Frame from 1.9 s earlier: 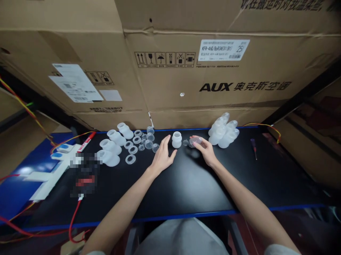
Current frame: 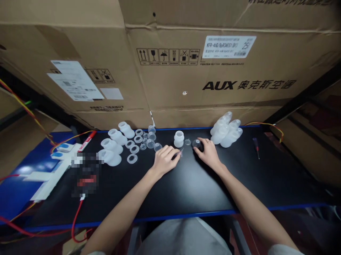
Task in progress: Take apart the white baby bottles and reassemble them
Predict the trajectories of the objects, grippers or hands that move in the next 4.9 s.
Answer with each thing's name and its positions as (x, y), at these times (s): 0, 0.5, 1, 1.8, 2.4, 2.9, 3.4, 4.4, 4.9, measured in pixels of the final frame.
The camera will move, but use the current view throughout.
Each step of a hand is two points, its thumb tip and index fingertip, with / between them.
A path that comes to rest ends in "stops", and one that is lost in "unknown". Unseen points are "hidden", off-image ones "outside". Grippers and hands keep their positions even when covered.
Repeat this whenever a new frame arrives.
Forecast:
white baby bottle: (179, 139) (179, 139) (179, 139) (179, 139) (179, 139) (179, 139) (179, 139) (179, 139) (183, 150)
translucent screw ring: (132, 159) (132, 159) (133, 157) (162, 157) (186, 157) (186, 158) (188, 168) (171, 146) (171, 147)
clear silicone nipple: (180, 152) (182, 162) (184, 162) (192, 151) (195, 149) (188, 156) (188, 168) (169, 146) (167, 146)
left hand: (179, 152)/(179, 153) (182, 163)/(179, 166) (140, 153)/(131, 151) (179, 162)/(181, 154) (184, 159)/(184, 159) (184, 163)/(185, 152) (190, 177)/(190, 164) (173, 150)/(169, 143) (172, 151)/(169, 142)
right hand: (194, 147)/(197, 138) (184, 162)/(181, 162) (184, 160)/(182, 160) (191, 149)/(191, 149) (193, 149)/(194, 143) (185, 159)/(187, 153) (182, 169)/(179, 158) (177, 145)/(181, 135) (182, 155)/(181, 144)

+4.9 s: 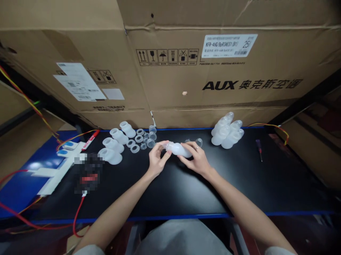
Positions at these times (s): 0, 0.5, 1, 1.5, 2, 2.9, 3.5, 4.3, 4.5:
white baby bottle: (182, 150) (183, 155) (176, 149) (178, 151) (178, 155) (175, 156) (173, 168) (206, 134) (205, 140)
clear dome bottle cap: (199, 143) (199, 143) (199, 143) (199, 143) (199, 143) (185, 150) (184, 157) (215, 133) (211, 134)
translucent screw ring: (170, 147) (171, 150) (163, 143) (166, 145) (167, 146) (180, 153) (180, 160) hidden hidden
clear silicone nipple: (166, 147) (167, 149) (159, 140) (162, 143) (163, 144) hidden hidden hidden hidden
left hand: (171, 151)/(168, 142) (173, 157)/(171, 145) (163, 144)/(162, 138) (166, 148)/(164, 139) (165, 149)/(166, 139) (180, 159)/(178, 149) (184, 167)/(181, 164) (145, 137)/(146, 137) (143, 141)/(141, 139)
right hand: (181, 156)/(180, 144) (182, 161)/(180, 148) (180, 162)/(183, 147) (189, 146)/(180, 153) (184, 150)/(176, 162) (185, 152)/(185, 147) (182, 161)/(179, 152) (209, 135)/(216, 123) (208, 135)/(218, 123)

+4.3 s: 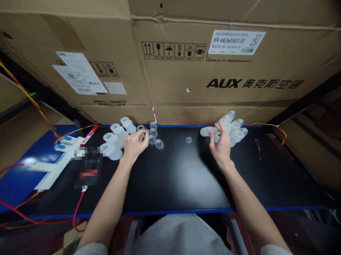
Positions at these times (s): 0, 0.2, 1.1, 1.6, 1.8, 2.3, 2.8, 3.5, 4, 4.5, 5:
translucent screw ring: hidden hidden hidden (143, 139) (158, 139) (179, 152) (186, 164) (182, 156) (182, 157) (181, 156) (181, 152)
clear silicone nipple: (189, 140) (189, 140) (189, 140) (187, 142) (187, 144) (186, 153) (187, 161) (183, 155) (181, 156) (180, 154) (181, 151)
left hand: (147, 133)/(147, 133) (144, 138)/(142, 135) (144, 146)/(140, 143) (144, 140)/(147, 137) (159, 143)/(161, 140) (178, 155)/(180, 148) (189, 171)/(188, 160) (179, 158)/(182, 154) (173, 155)/(177, 156) (137, 135)/(138, 134) (117, 156)/(100, 151)
right hand: (211, 132)/(218, 121) (210, 133)/(220, 121) (188, 148)/(186, 140) (187, 148)/(185, 142) (189, 148)/(184, 147) (184, 151)/(184, 152) (179, 163)/(179, 153) (181, 160)/(177, 150) (179, 161)/(178, 154) (179, 160)/(180, 152) (181, 156)/(179, 148)

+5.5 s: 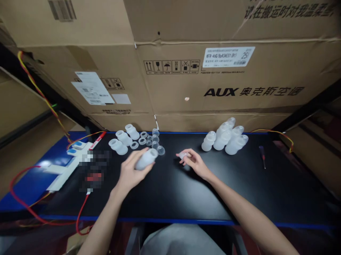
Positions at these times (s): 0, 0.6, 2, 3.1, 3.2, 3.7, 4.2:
white baby bottle: (146, 159) (170, 165) (170, 167) (173, 169) (174, 168) (168, 163) (166, 161)
translucent screw ring: (184, 157) (181, 160) (183, 164) (184, 165) (185, 166) (182, 160) (179, 156)
clear silicone nipple: (183, 155) (185, 158) (187, 163) hidden hidden (187, 159) (182, 154)
left hand: (152, 162)/(148, 151) (174, 164)/(179, 162) (177, 173)/(178, 163) (179, 175)/(178, 161) (179, 174)/(179, 162) (172, 166)/(172, 159) (172, 164)/(170, 154)
right hand: (183, 158)/(182, 155) (183, 163)/(180, 153) (183, 173)/(181, 159) (179, 161)/(184, 165) (180, 158)/(185, 166) (186, 140)/(175, 154) (178, 159)/(175, 152)

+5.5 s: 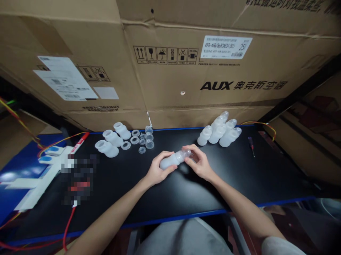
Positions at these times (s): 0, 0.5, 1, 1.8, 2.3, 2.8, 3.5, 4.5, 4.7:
white baby bottle: (170, 161) (197, 149) (195, 151) (210, 143) stops
clear dome bottle cap: (186, 152) (202, 142) (200, 144) (214, 138) stops
translucent screw ring: (126, 145) (126, 145) (126, 145) (126, 145) (126, 145) (134, 147) (149, 150) (176, 169) (174, 160)
clear silicone nipple: (142, 150) (142, 150) (142, 147) (142, 143) (173, 166) (180, 158) (180, 159) (178, 167) (175, 158)
left hand: (176, 166)/(174, 155) (169, 156)/(170, 153) (152, 143)/(151, 139) (144, 149)/(145, 137) (173, 166)/(171, 151) (134, 145)/(129, 145) (156, 151)/(154, 150) (179, 176)/(179, 162) (176, 167)/(171, 150)
right hand: (184, 159)/(183, 149) (199, 147)/(201, 138) (199, 149)/(200, 141) (214, 144)/(213, 138) (176, 165)/(171, 164) (182, 157)/(180, 156) (181, 157)/(180, 157) (172, 167)/(172, 160) (175, 161)/(172, 155)

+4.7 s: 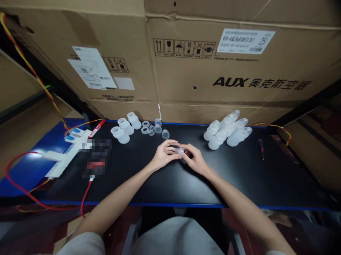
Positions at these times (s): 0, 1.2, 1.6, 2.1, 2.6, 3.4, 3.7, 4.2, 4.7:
white baby bottle: (120, 135) (160, 140) (175, 153) (173, 160) (174, 156) (178, 155) (178, 150) (198, 149) (187, 152)
clear dome bottle cap: (165, 134) (165, 134) (165, 134) (165, 134) (165, 134) (165, 134) (165, 134) (165, 139) (173, 147)
translucent screw ring: (181, 152) (193, 139) (186, 149) (184, 154) (184, 151) (185, 155) (186, 150) (200, 142) (179, 149)
clear silicone nipple: (182, 150) (191, 138) (190, 148) (188, 152) (189, 149) hidden hidden (200, 139) (175, 148)
left hand: (181, 159)/(178, 143) (166, 141)/(157, 132) (181, 159)/(180, 146) (179, 161)/(183, 154) (178, 159)/(180, 150) (180, 160)/(183, 152) (180, 157)/(183, 147) (166, 140)/(167, 133) (172, 148)/(172, 143)
right hand: (181, 153)/(178, 147) (195, 142)/(198, 129) (186, 155)/(184, 144) (185, 159)/(183, 150) (193, 153)/(188, 143) (184, 157)/(185, 153) (184, 152)/(186, 151) (198, 145)/(204, 134) (181, 155)/(184, 140)

